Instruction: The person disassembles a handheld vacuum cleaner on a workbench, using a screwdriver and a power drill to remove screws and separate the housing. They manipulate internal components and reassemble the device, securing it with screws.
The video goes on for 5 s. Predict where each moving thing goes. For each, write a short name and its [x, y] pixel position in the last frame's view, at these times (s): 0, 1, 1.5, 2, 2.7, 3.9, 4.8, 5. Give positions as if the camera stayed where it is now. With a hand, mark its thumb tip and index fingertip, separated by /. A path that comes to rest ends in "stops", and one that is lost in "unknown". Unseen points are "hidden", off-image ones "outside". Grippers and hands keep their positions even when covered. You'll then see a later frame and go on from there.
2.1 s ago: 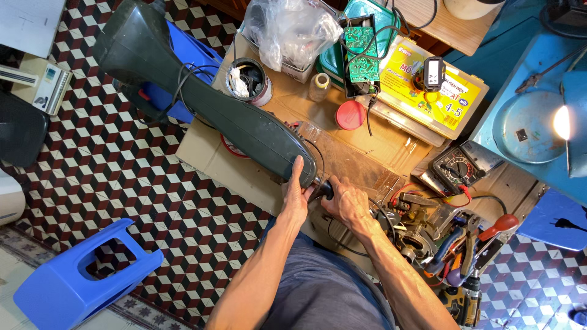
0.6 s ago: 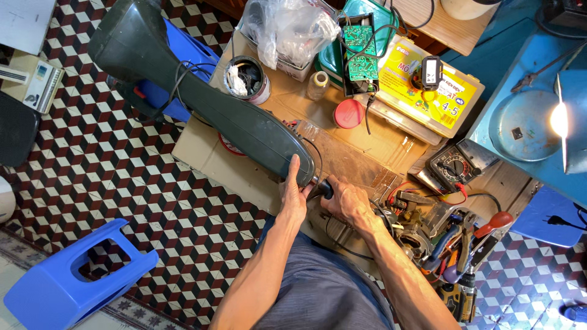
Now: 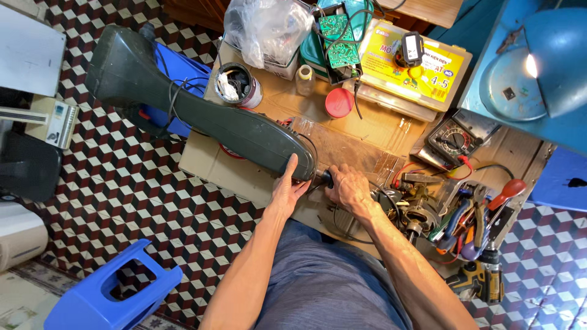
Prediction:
dark green appliance housing with motor: [220, 121] [227, 119] [227, 119] [227, 119] [227, 119] [230, 128] [230, 130] [220, 127]
black power cord: [312, 147] [312, 155] [280, 138] [266, 130] [241, 142] [322, 148] [334, 156] [327, 162]
left hand: [293, 159]/[301, 164] [303, 169]/[302, 176] [264, 148]/[272, 153] [238, 64]/[246, 69] [228, 88]/[239, 93] [296, 198]/[302, 191] [318, 187]/[325, 193] [300, 188]/[304, 200]
right hand: [328, 190]/[335, 174] [312, 188]/[312, 184] [286, 146]/[283, 142] [315, 228]/[329, 221] [357, 228]/[348, 225] [325, 162]/[324, 160] [331, 166]/[333, 170] [329, 172]/[332, 163]

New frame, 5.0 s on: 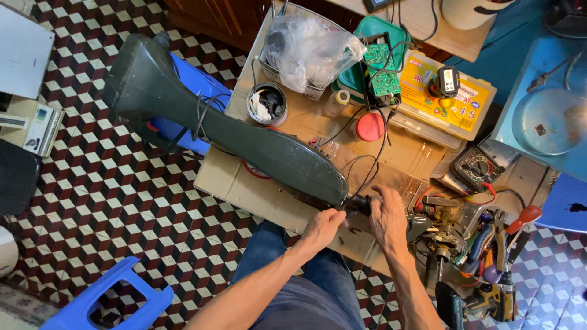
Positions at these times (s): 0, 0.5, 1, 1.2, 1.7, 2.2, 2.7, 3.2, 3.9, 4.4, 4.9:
dark green appliance housing with motor: [261, 149] [259, 145] [248, 149] [248, 153] [251, 152] [261, 138] [280, 146] [277, 134] [268, 140] [273, 147] [275, 147]
black power cord: [360, 183] [249, 245] [68, 227] [108, 269] [212, 166] [286, 151] stops
left hand: [343, 212]/[344, 223] [171, 263]/[170, 263] outside outside [167, 132]/[166, 120] [319, 181]/[325, 158] [307, 133]/[301, 115] [207, 108]/[217, 116] [207, 93]/[222, 98] [224, 108]/[224, 118] [218, 100]/[230, 108]
right hand: [375, 198]/[376, 189] [352, 221]/[368, 197] [280, 187]/[303, 155] [263, 169]/[282, 135] [325, 222]/[346, 201] [351, 257]/[362, 248] [386, 235]/[386, 227] [419, 226]/[404, 224] [433, 217]/[425, 214] [445, 197]/[427, 212] [440, 188]/[424, 197]

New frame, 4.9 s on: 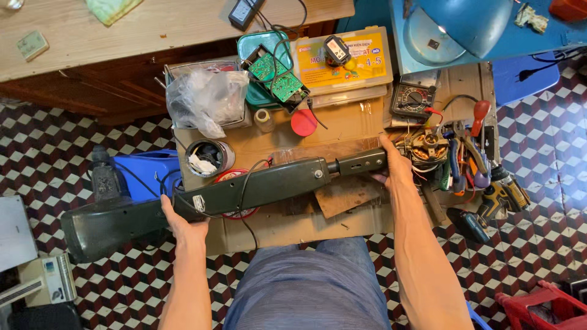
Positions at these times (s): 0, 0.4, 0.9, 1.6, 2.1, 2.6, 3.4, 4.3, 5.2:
dark green appliance housing with motor: [238, 194] [243, 186] [238, 191] [242, 202] [232, 208] [249, 197] [253, 201] [251, 201] [242, 202]
left hand: [162, 196]/[179, 192] [166, 199]/[185, 197] [165, 205]/[184, 200] [177, 234]/[202, 229] [296, 201]/[277, 164] [334, 166]/[332, 154] [346, 163]/[340, 158] [346, 161]/[340, 156] [340, 164]/[339, 149]
right hand: [383, 137]/[380, 150] [371, 153]/[368, 156] [310, 160]/[317, 157] [317, 168]/[318, 164] [318, 169]/[318, 163] [416, 176]/[420, 169] [516, 151]/[510, 151] [491, 139]/[489, 141] [496, 138]/[494, 134]

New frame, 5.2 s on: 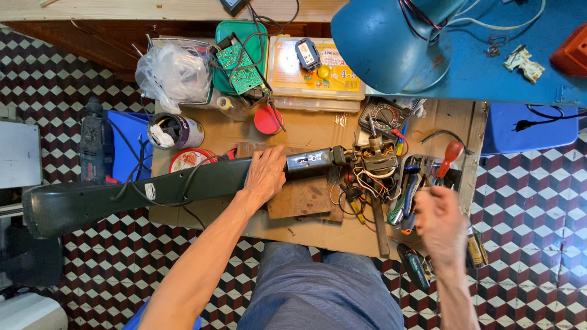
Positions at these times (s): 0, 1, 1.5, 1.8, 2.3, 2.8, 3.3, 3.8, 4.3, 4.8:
dark green appliance housing with motor: [188, 184] [184, 191] [160, 187] [159, 186] [164, 182] [140, 179] [142, 185] stops
purple-handled screwdriver: hidden [284, 163] [287, 162] [286, 162] [288, 161] [279, 176] [297, 168] [291, 170] [288, 170] [286, 168]
left hand: [281, 175]/[282, 161] [119, 190]/[145, 181] [84, 185]/[115, 177] [83, 182]/[113, 176] [89, 182]/[117, 176] [201, 201]/[215, 197] [262, 165]/[269, 162] [259, 166]/[266, 164] [255, 167]/[263, 166] [254, 165]/[260, 169]
right hand: [419, 195]/[424, 189] [282, 179]/[286, 160] [278, 177]/[278, 159] [281, 177]/[280, 158] [282, 179]/[285, 160] [281, 187]/[280, 174] [306, 166]/[308, 160] [302, 162]/[304, 160] [300, 161]/[302, 161] [292, 161]/[303, 160]

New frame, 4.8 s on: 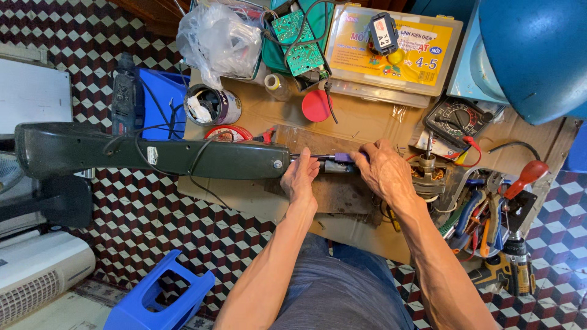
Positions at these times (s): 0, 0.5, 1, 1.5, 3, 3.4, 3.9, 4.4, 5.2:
left hand: [305, 151]/[308, 155] [304, 152]/[308, 155] [304, 153]/[310, 154] [305, 155]/[311, 154] [307, 155]/[311, 161] [306, 153]/[315, 160] [282, 182]/[277, 138] [281, 184]/[287, 148] [282, 185]/[289, 152]
right hand: [354, 155]/[364, 154] [355, 162]/[357, 154] [356, 162]/[353, 152] [357, 162]/[353, 152] [353, 170]/[354, 161] [351, 170]/[356, 162] [353, 169]/[350, 155] [356, 161]/[352, 150] [363, 161]/[361, 149]

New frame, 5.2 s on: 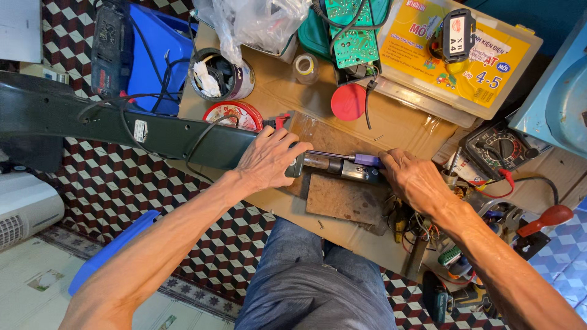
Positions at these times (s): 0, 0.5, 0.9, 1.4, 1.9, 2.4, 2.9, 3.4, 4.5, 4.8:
left hand: [290, 179]/[307, 147] [289, 178]/[306, 146] [292, 178]/[306, 146] [292, 177]/[305, 146] [292, 177]/[306, 146] [292, 177]/[305, 145] [291, 177]/[305, 145] [291, 181]/[309, 147] [310, 171]/[311, 149] [312, 160]/[318, 158]

